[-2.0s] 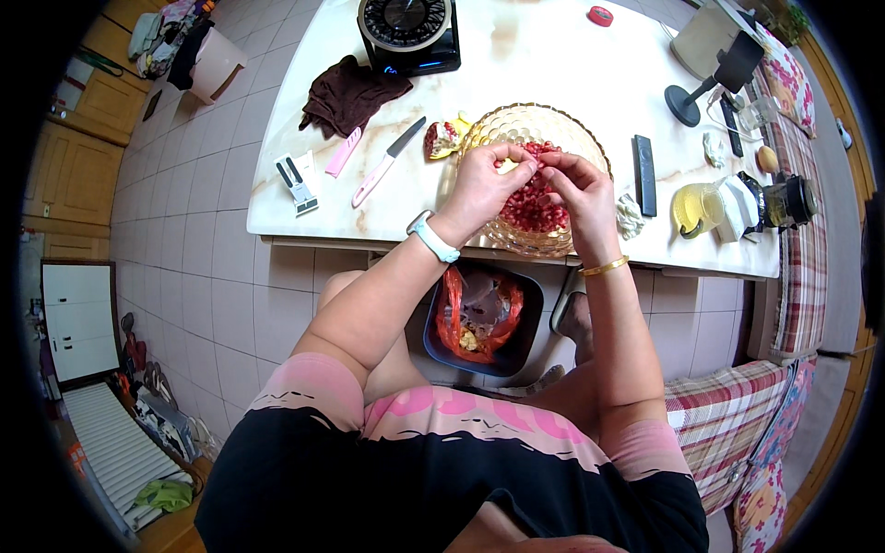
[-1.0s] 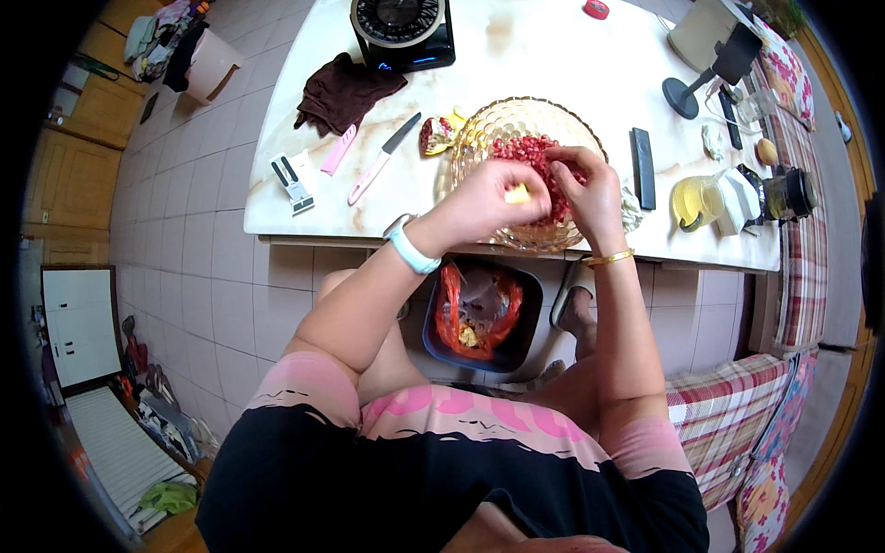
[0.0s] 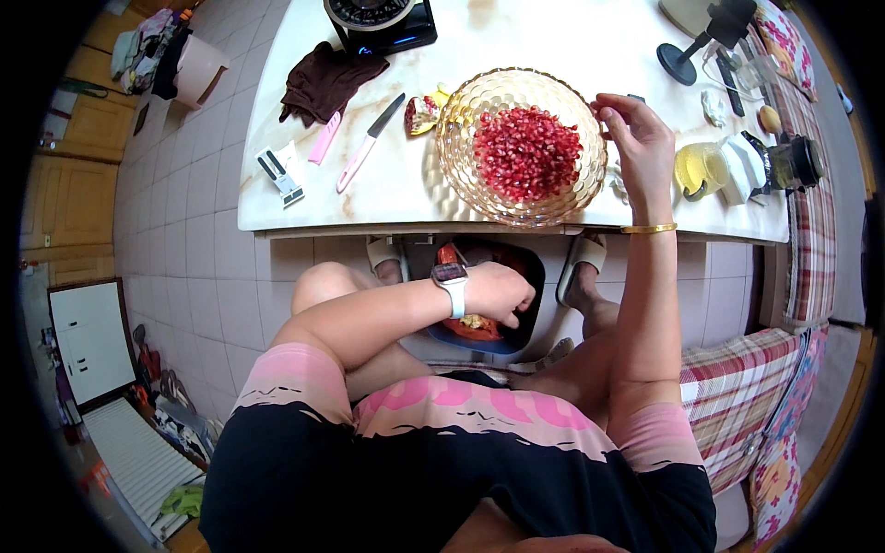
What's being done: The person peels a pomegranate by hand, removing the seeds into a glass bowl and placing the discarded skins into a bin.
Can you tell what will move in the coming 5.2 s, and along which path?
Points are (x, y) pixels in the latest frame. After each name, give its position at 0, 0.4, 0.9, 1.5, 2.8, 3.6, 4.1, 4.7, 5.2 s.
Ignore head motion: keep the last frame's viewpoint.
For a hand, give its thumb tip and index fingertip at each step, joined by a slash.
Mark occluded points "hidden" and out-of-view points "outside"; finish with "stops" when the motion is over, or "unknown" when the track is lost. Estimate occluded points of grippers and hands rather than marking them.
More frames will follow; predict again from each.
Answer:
small pomegranate piece: (503, 196) (501, 208) (485, 177) (481, 158) (465, 113) (491, 123) (514, 123) stops
left hand: (510, 323)/(514, 305) (531, 238)/(527, 226) (519, 190)/(510, 183) (515, 167)/(509, 162) (469, 112)/(475, 116) (493, 119)/(497, 107) (507, 119)/(508, 114) (514, 125)/(506, 119) (518, 134)/(512, 125)
right hand: (603, 110)/(598, 103) (564, 152)/(566, 148) (567, 138)/(575, 141) (557, 144)/(566, 146) (485, 264)/(490, 257) (461, 277)/(461, 265) (524, 151)/(538, 126) (532, 131)/(540, 120) (537, 127)/(534, 128)

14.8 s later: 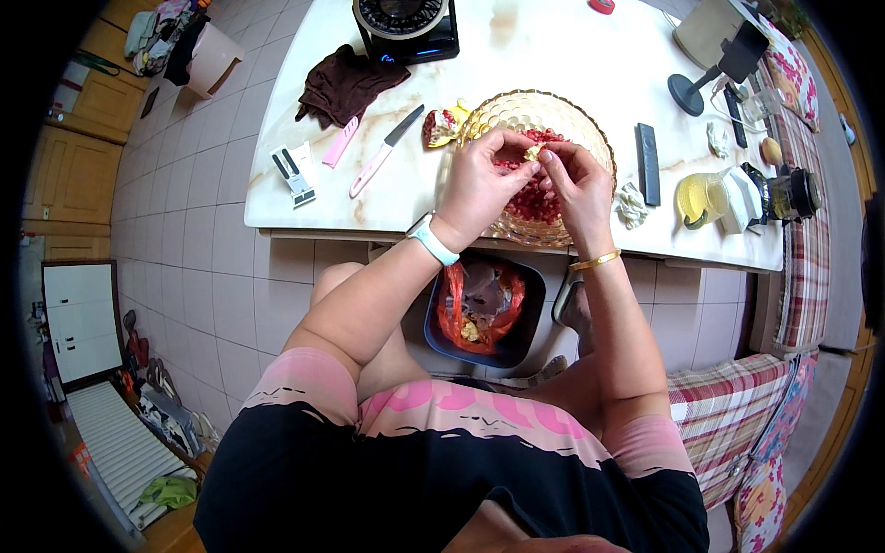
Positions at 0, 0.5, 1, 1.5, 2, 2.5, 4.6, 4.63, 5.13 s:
small pomegranate piece: (534, 153) (534, 155) (536, 152) (531, 145) (531, 143) (531, 148) (545, 277) (539, 303) (498, 304)
left hand: (535, 166)/(530, 147) (535, 165)/(530, 151) (537, 163)/(529, 147) (532, 159)/(523, 139) (530, 154)/(519, 140) (529, 158)/(523, 144) (534, 272)/(537, 251) (528, 301)/(532, 281) (488, 313)/(504, 296)
right hand: (545, 153)/(543, 151) (547, 149)/(541, 149) (560, 146)/(547, 149) (551, 148)/(548, 145) (553, 155)/(555, 140) (544, 164)/(552, 157) (610, 148)/(609, 142) (611, 149)/(610, 143) (604, 153)/(604, 147)

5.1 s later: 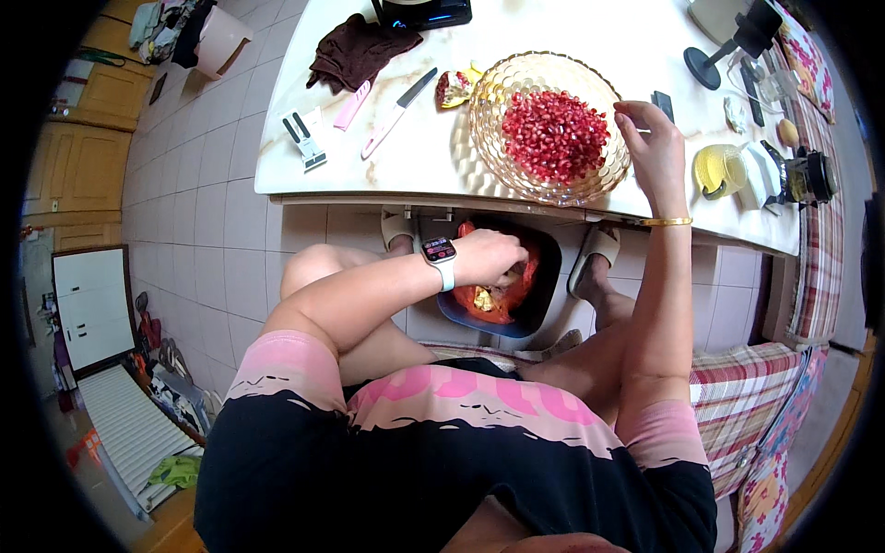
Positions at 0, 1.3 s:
large pomegranate chunk with yellow rind: (454, 88) (450, 53)
left hand: (503, 279)/(519, 262) (457, 70)/(441, 41)
right hand: (620, 115)/(620, 109) (577, 112)/(577, 103)

